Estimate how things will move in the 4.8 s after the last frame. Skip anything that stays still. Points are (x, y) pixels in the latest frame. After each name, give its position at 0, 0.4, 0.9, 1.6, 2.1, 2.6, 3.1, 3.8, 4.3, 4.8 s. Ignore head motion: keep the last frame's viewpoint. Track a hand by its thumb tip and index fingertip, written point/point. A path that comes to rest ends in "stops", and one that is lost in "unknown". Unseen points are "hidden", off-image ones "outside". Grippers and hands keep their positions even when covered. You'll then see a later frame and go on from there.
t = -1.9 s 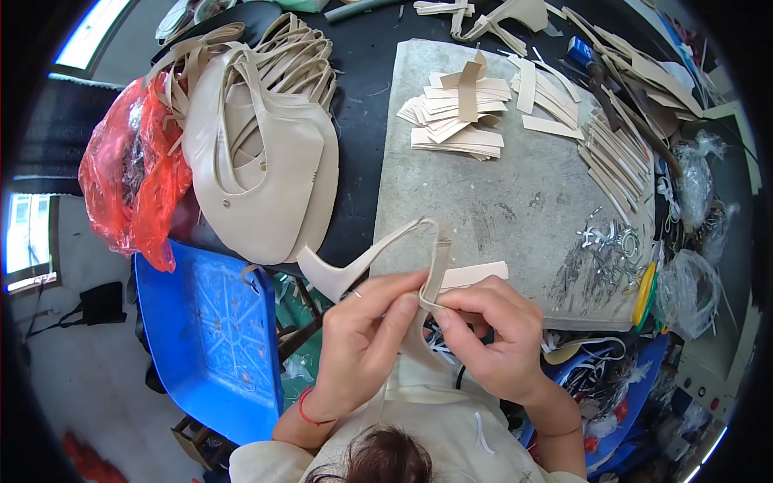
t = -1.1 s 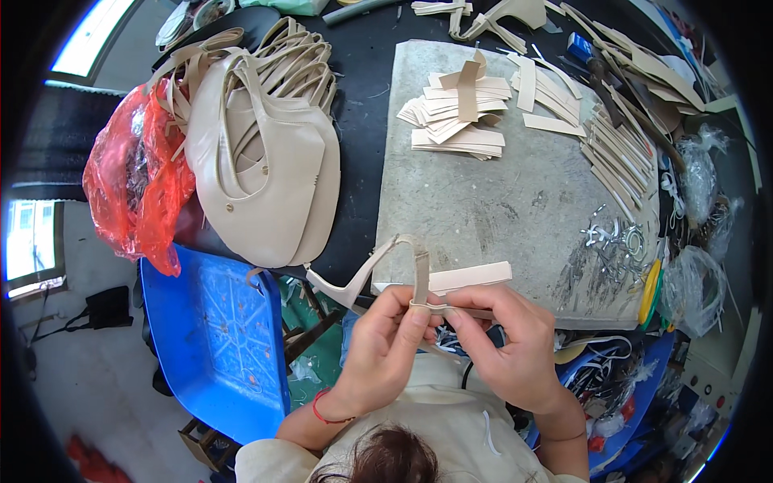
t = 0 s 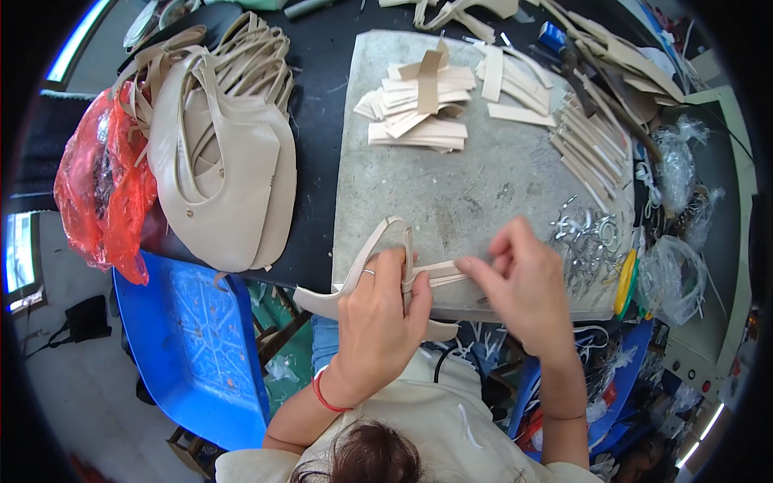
beige leather bag panel with handle: (350, 284) (261, 326) (207, 134) (192, 146) stops
narrow beige leather strip: (432, 269) (218, 313) (302, 217) stops
narrow beige leather strip: hidden hidden hidden (442, 288) (385, 256) (430, 276) (435, 266) (440, 260) (437, 260) (407, 240)
flat pale rectangular strip: (437, 270) (224, 313) (307, 225) (302, 228) stops
left hand: (422, 277)/(409, 260) (175, 344)/(140, 283) (279, 202)/(279, 162) (451, 301)/(456, 285) (383, 265)/(393, 257) (425, 281)/(438, 271) (425, 267)/(444, 258) (438, 264)/(454, 256) (437, 266)/(454, 257) (408, 256)/(411, 242)
right hand: (485, 259)/(496, 247) (605, 211)/(607, 203) (604, 162)/(606, 147) (484, 312)/(488, 297) (523, 348)/(520, 329) (541, 287)/(545, 284) (566, 267)/(564, 262) (489, 310)/(488, 308) (486, 310)/(492, 308) (451, 287)/(440, 254)

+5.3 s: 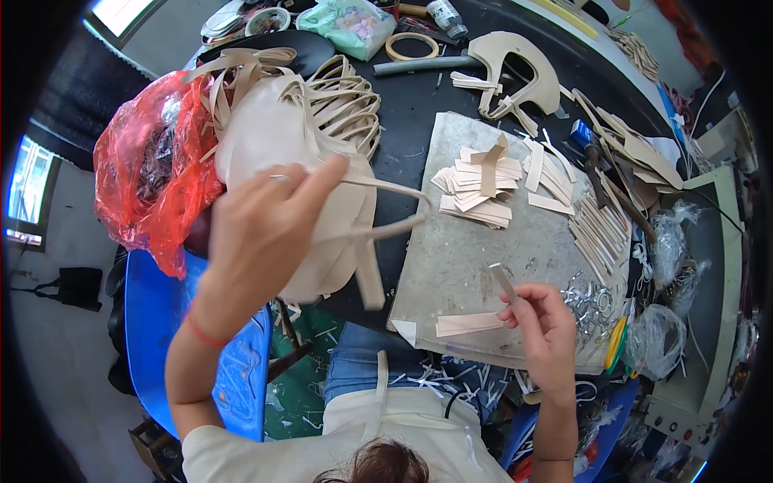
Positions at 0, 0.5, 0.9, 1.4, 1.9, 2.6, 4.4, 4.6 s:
beige leather bag panel with handle: (290, 163) (356, 166) (365, 173) (370, 175) (373, 178) (381, 184) (440, 213) (437, 217)
narrow beige leather strip: (368, 273) (300, 285) (318, 294) (327, 298) (332, 302) (337, 304) hidden hidden
narrow beige leather strip: (506, 285) (386, 250) (392, 301) (394, 311) (390, 324) (403, 320) (470, 336) (444, 342)
flat pale rectangular strip: (371, 281) (298, 286) (315, 295) (331, 299) (339, 302) (342, 304) hidden hidden
flat pale rectangular strip: (469, 322) hidden hidden hidden hidden hidden (465, 329) (449, 334)
left hand: (310, 192)/(332, 166) (362, 305)/(371, 246) (381, 323)/(382, 288) (381, 319)/(381, 290) (366, 329)/(380, 309) (382, 321)/(391, 316) (441, 335)/(444, 320) (434, 347)/(437, 328)
right hand: (516, 303)/(512, 294) (410, 272)/(399, 265) (419, 311)/(409, 299) (407, 313)/(404, 306) (396, 324)/(394, 315) (414, 323)/(427, 306) (475, 342)/(479, 319) (453, 358)/(451, 344)

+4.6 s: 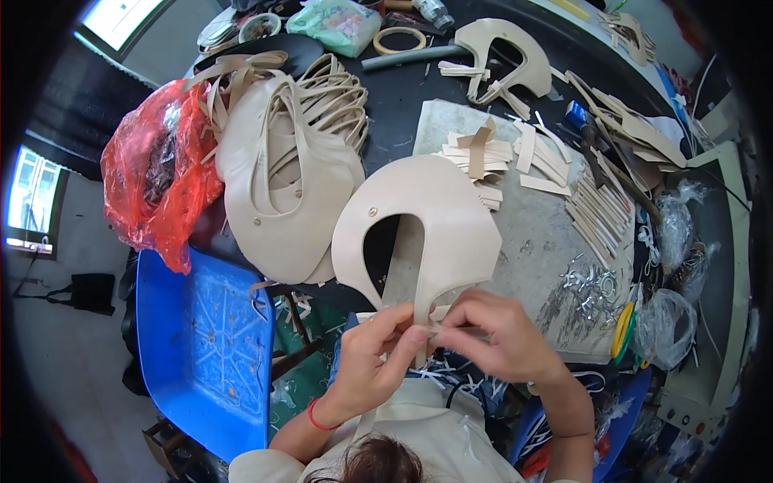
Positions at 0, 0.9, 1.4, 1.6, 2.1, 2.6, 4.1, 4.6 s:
beige leather bag panel with handle: (419, 203) (510, 36) stops
narrow beige leather strip: (435, 330) (514, 103) stops
narrow beige leather strip: hidden hidden hidden (484, 297) (475, 299) (475, 310) (471, 295) (456, 281)
flat pale rectangular strip: (440, 321) (514, 106) (514, 106) (514, 106) (514, 106) hidden hidden hidden
left hand: (422, 334)/(425, 315) (512, 135)/(516, 121) (469, 305)/(490, 292) (491, 323)/(496, 308) (483, 314)/(487, 304) (482, 318)/(483, 311) (470, 300)/(479, 294) (466, 297)/(468, 286)
right hand: (442, 344)/(440, 330) (606, 217)/(607, 212) (575, 252)/(579, 243) (512, 311)/(520, 294) (504, 321)/(512, 301) (515, 310)/(515, 302) (497, 329)/(504, 312) (491, 316)/(490, 290)

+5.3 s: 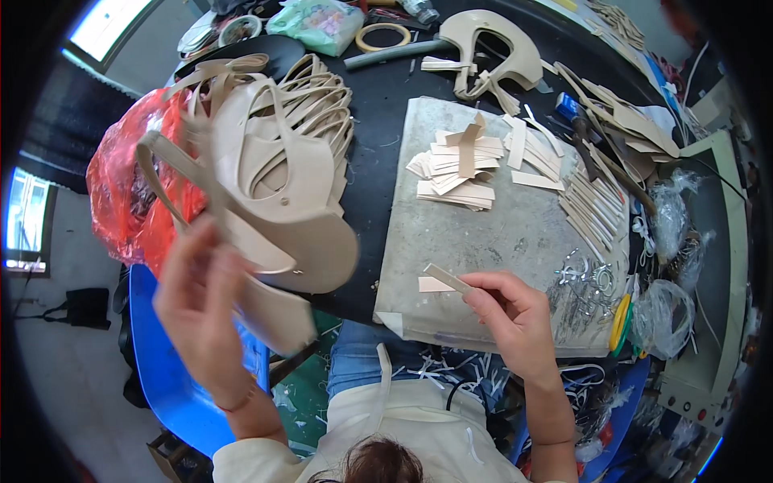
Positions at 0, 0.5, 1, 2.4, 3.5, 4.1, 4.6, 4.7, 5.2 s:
beige leather bag panel with handle: (248, 260) (238, 170) (346, 270) (365, 289) (381, 281) (375, 298) (375, 335) (312, 340) (277, 200)
narrow beige leather strip: (449, 279) (449, 301) (420, 307) (430, 327) (468, 290) (474, 290) (439, 343) (381, 348) (385, 280)
flat pale rectangular strip: (437, 284) (437, 284) (437, 284) (437, 284) (469, 283) (472, 288) (438, 340) (378, 344) (384, 283)
left hand: (241, 245)/(229, 211) (192, 103)/(195, 94) (400, 320)/(395, 284) (417, 331)/(422, 314) (446, 295)/(441, 282) (446, 292)/(439, 270) (390, 336)/(391, 312) (350, 335)/(346, 304) (371, 258)/(377, 239)
right hand: (473, 297)/(465, 283) (469, 316)/(460, 303) (443, 317)/(436, 303) (445, 332)/(459, 321) (498, 289)/(506, 272) (502, 289)/(517, 272) (449, 342)/(452, 324) (497, 287)/(500, 270) (599, 213)/(601, 210)

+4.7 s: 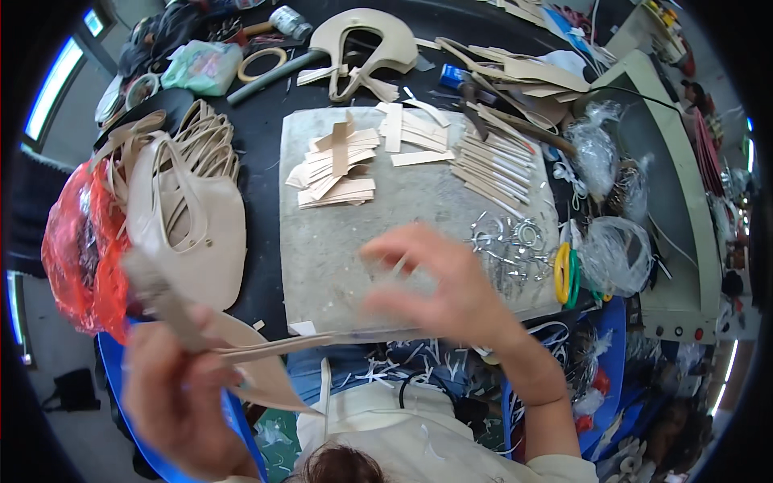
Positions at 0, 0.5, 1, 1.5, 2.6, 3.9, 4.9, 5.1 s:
beige leather bag panel with handle: (242, 356) (197, 236) (188, 249) (188, 249) (188, 249) (188, 249) (241, 212) (247, 212)
narrow beige leather strip: (275, 348) (297, 289) (294, 286) (294, 286) (294, 286) (294, 286) (210, 319) (238, 325)
narrow beige leather strip: hidden hidden (375, 290) (391, 320) (369, 296) (352, 277) (280, 254) (297, 263)
flat pale rectangular strip: (278, 345) (299, 292) (291, 284) (291, 284) (291, 284) (291, 284) (221, 316) (248, 320)
left hand: (239, 338)/(227, 310) (277, 270)/(279, 252) (404, 305)/(408, 289) (393, 319)/(394, 312) (367, 298)/(378, 292) (359, 292)/(365, 275) (264, 360)/(255, 326) (284, 351)/(273, 324)
right hand: (396, 272)/(396, 255) (515, 174)/(517, 171) (430, 295)/(424, 274) (418, 315)/(408, 302) (526, 282)/(523, 265) (402, 300)/(394, 269) (302, 281)/(295, 284) (314, 288)/(307, 285)

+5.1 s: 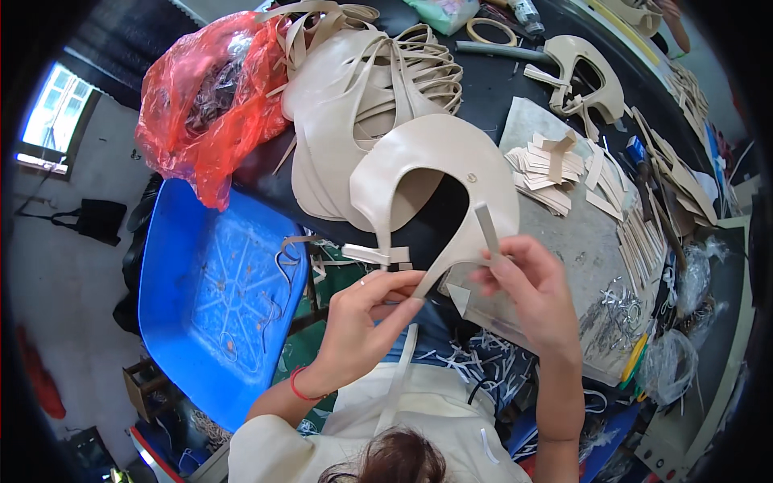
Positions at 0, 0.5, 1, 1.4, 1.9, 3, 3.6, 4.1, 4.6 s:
beige leather bag panel with handle: (437, 153) (450, 146) (449, 155) (452, 160) (452, 162) (452, 160) (469, 158) (478, 160) (483, 166)
narrow beige leather strip: (367, 255) (389, 256) (396, 264) (386, 261) (387, 261) hidden (414, 262) (419, 264) (420, 265)
narrow beige leather strip: (488, 231) (435, 283) (434, 289) (458, 303) (467, 302) (469, 283) (483, 298) (473, 297) (476, 299)
flat pale rectangular strip: (379, 255) (400, 255) (411, 262) (399, 261) (399, 260) hidden (424, 260) (431, 262) (434, 264)
yellow and green scissors: (638, 353) (638, 353) (638, 353) (638, 353) (638, 353) (638, 353) (591, 404) (493, 377) (490, 376)
left hand: (416, 305)/(416, 273) (441, 301)/(443, 271) (426, 285)/(428, 262) (435, 300)/(441, 283) (441, 297)/(441, 289) (455, 277)/(459, 273) (460, 293)/(465, 284) (464, 302)/(474, 290) (468, 305)/(479, 290)
right hand: (496, 262)/(484, 255) (462, 296)/(461, 284) (454, 300)/(454, 295) (452, 304)/(467, 294) (469, 306)/(488, 288) (620, 360)/(644, 349) (577, 393)/(617, 373) (456, 398)/(503, 327) (447, 396)/(499, 326)

